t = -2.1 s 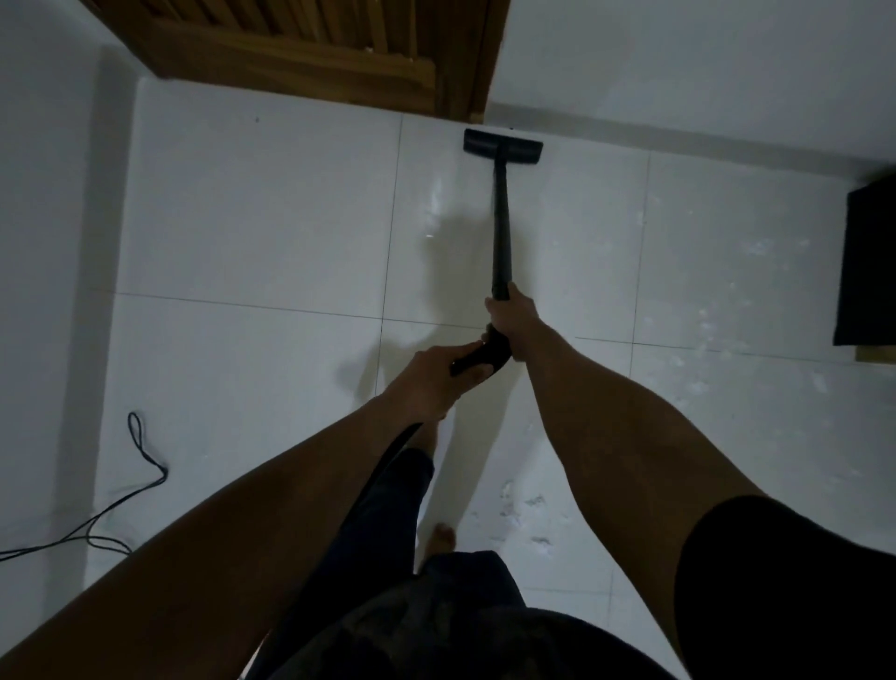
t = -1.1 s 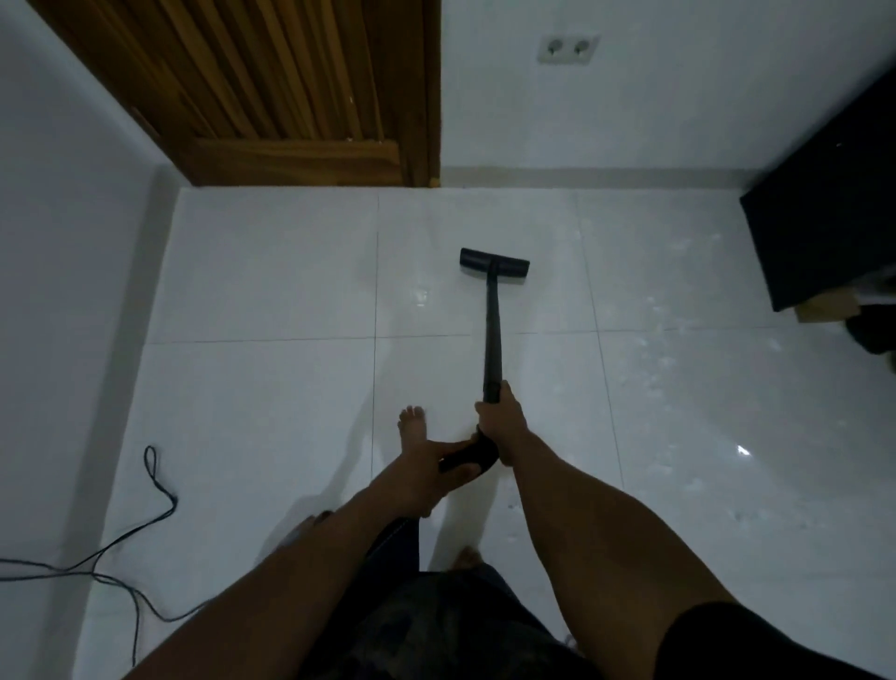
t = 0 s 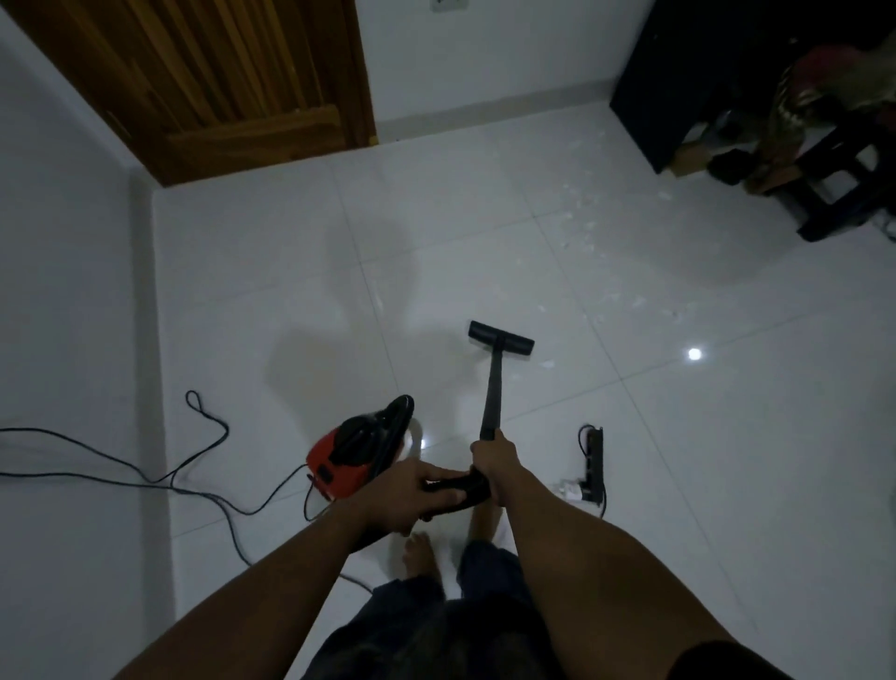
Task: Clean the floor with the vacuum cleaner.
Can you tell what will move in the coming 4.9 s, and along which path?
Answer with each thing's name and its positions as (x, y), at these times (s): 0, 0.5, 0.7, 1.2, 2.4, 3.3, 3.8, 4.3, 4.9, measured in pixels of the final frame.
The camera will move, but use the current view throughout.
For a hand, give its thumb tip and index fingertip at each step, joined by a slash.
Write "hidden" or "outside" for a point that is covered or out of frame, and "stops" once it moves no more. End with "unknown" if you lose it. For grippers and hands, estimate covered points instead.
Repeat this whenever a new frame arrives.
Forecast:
black vacuum wand with floor nozzle: (493, 401) (512, 462) (530, 455) (580, 393) (572, 336) (543, 274) (527, 228) (529, 170) (518, 112)
red and black vacuum canister: (350, 451) (357, 484) (360, 481) (339, 465) stops
left hand: (463, 490)/(470, 473) (487, 549)/(493, 530) (504, 536)/(509, 521) (591, 473)/(587, 471) (625, 389)/(621, 386) (565, 320)/(558, 321) (540, 264)/(536, 264) (552, 191)/(546, 200) (545, 120)/(535, 138)
right hand: (475, 450)/(484, 431) (501, 506)/(496, 505) (516, 496)/(516, 493) (572, 446)/(568, 443) (580, 379)/(573, 377) (541, 322)/(538, 320) (528, 271)/(532, 269) (532, 220)/(531, 220) (524, 160)/(521, 162)

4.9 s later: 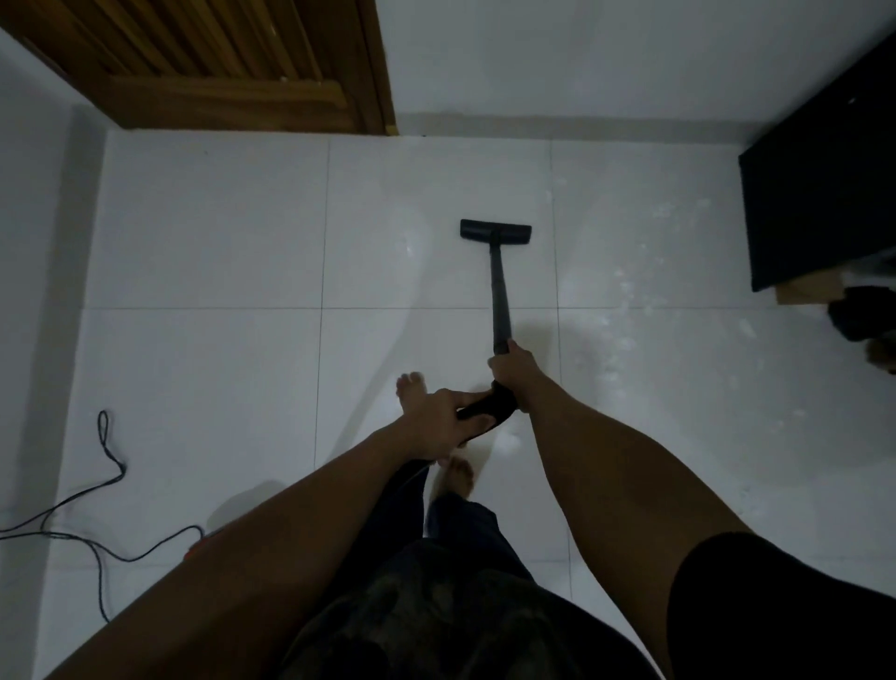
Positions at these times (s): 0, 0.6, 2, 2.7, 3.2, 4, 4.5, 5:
black vacuum wand with floor nozzle: (500, 306) (448, 183) (475, 217) (539, 464) (442, 675) outside outside outside
red and black vacuum canister: (200, 547) hidden hidden (251, 664) outside outside (274, 522) (274, 522)
left hand: (494, 412)/(490, 392) (440, 263)/(442, 255) (454, 315)/(458, 299) (496, 630)/(502, 585) outside outside outside outside
right hand: (492, 366)/(499, 348) (451, 249)/(457, 243) (467, 283)/(474, 272) (513, 513)/(532, 475) outside/(440, 650) outside outside outside

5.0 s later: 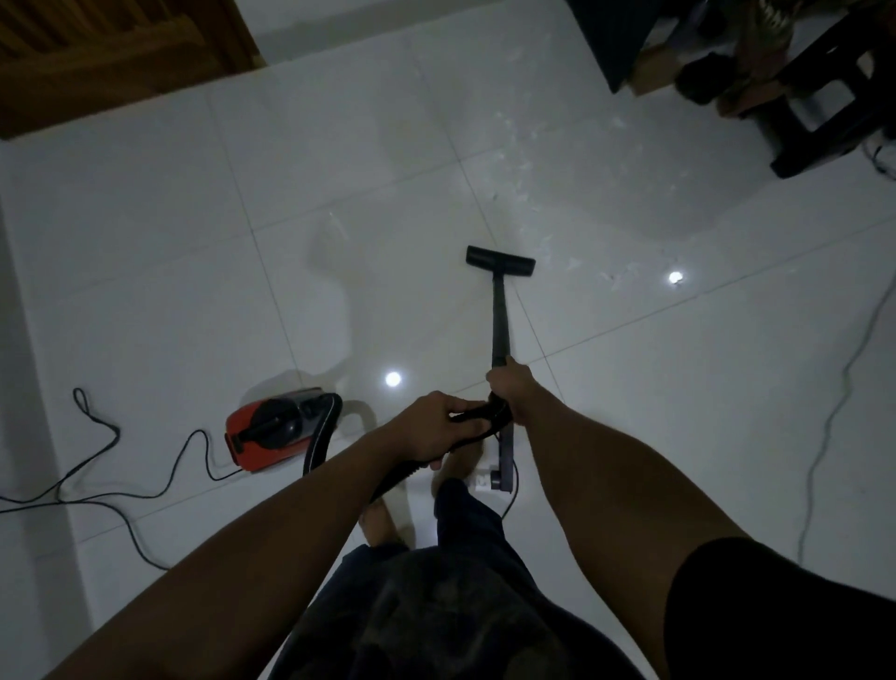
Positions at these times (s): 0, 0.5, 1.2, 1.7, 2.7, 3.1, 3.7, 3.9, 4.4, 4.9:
black vacuum wand with floor nozzle: (500, 327) (508, 269) (467, 152) (440, 142) (463, 24) outside outside outside outside outside
red and black vacuum canister: (276, 426) (276, 426) (276, 426) (276, 426) (276, 426) (276, 426) hidden hidden hidden (393, 100)
left hand: (486, 417)/(489, 405) (505, 350)/(507, 342) (482, 202)/(481, 203) (452, 186)/(455, 192) (485, 52)/(482, 60) outside/(466, 1) outside outside outside (555, 53)/(550, 59)
right hand: (492, 377)/(497, 367) (508, 324)/(513, 307) (481, 202)/(488, 197) (463, 194)/(466, 191) (478, 89)/(477, 91) (464, 31)/(462, 38) outside outside outside (540, 66)/(541, 54)

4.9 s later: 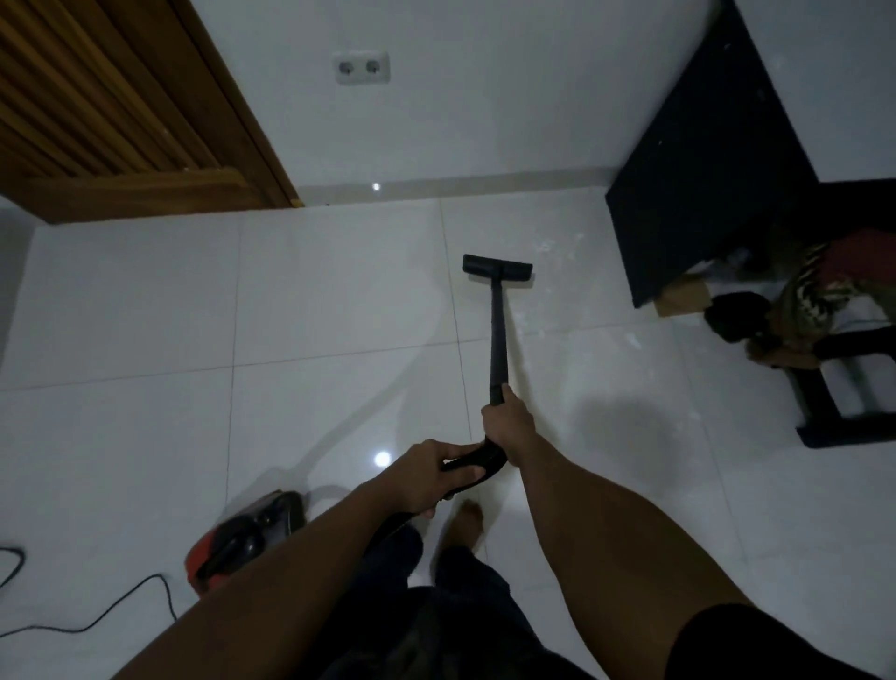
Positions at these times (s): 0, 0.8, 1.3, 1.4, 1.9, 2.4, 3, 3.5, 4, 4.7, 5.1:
black vacuum wand with floor nozzle: (498, 348) (399, 630) outside outside outside outside (566, 571) (551, 442) (559, 323) (560, 197) (570, 217)
red and black vacuum canister: (241, 543) outside outside outside outside outside outside (266, 547) stops
left hand: (480, 467)/(485, 447) outside outside outside outside outside outside (556, 556)/(558, 536) (562, 410)/(559, 403) (581, 250)/(574, 247) (578, 279)/(575, 281)
right hand: (492, 411)/(505, 380) (380, 664)/(416, 612) outside outside outside outside (562, 617)/(566, 576) (545, 490)/(551, 464) (551, 380)/(560, 356) (565, 246)/(565, 230) (571, 274)/(574, 258)

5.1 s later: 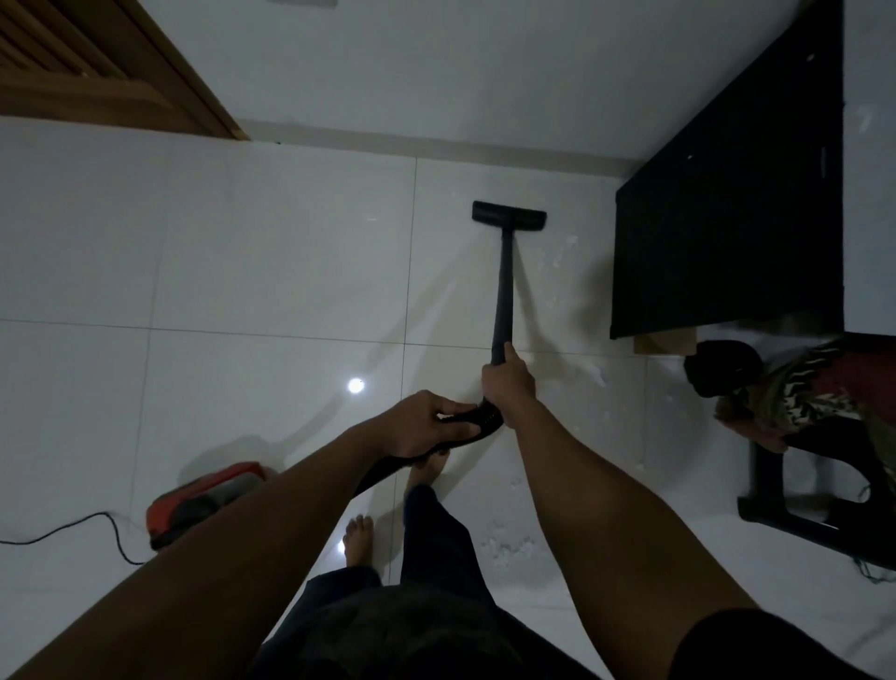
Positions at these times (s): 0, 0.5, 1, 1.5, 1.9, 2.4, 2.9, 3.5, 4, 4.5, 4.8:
black vacuum wand with floor nozzle: (504, 304) (508, 261) (520, 256) (484, 306) (473, 263) (462, 398) (423, 664) outside outside outside outside
red and black vacuum canister: (200, 503) (200, 503) (200, 503) (200, 503) (200, 503) (172, 599) outside outside outside outside (256, 555)
left hand: (474, 422)/(479, 408) (501, 374)/(500, 353) (503, 368)/(499, 346) (485, 431)/(488, 418) (471, 365)/(468, 340) (446, 553)/(450, 516) outside outside outside outside outside
right hand: (494, 371)/(509, 340) (504, 321)/(519, 290) (510, 319)/(525, 289) (484, 375)/(500, 346) (472, 315)/(483, 291) (456, 453)/(477, 411) (405, 678)/(437, 623) outside outside outside outside

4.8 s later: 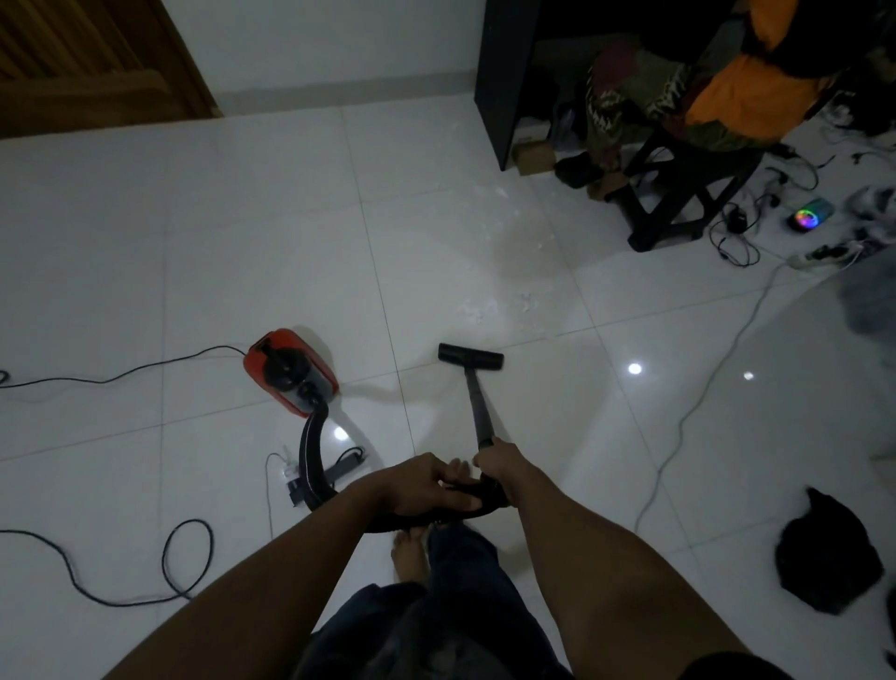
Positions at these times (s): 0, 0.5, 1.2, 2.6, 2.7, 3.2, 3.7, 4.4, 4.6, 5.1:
black vacuum wand with floor nozzle: (480, 412) (502, 345) (511, 251) (462, 52) (464, 40) (455, 13) (448, 17) (429, 75) (425, 95) (417, 99)
left hand: (477, 496)/(481, 482) (512, 411)/(514, 404) (538, 294)/(535, 286) (472, 66)/(470, 74) (471, 54)/(470, 60) (466, 29)/(461, 30) (465, 27)/(462, 29) (437, 85)/(443, 86) (429, 105)/(437, 101) (415, 121)/(421, 121)
right hand: (477, 472)/(488, 455) (503, 393)/(507, 389) (515, 293)/(517, 288) (467, 94)/(474, 94) (468, 81)/(474, 81) (461, 52)/(466, 51) (458, 55)/(463, 55) (442, 114)/(447, 121) (438, 133)/(444, 141) (424, 139)/(431, 150)

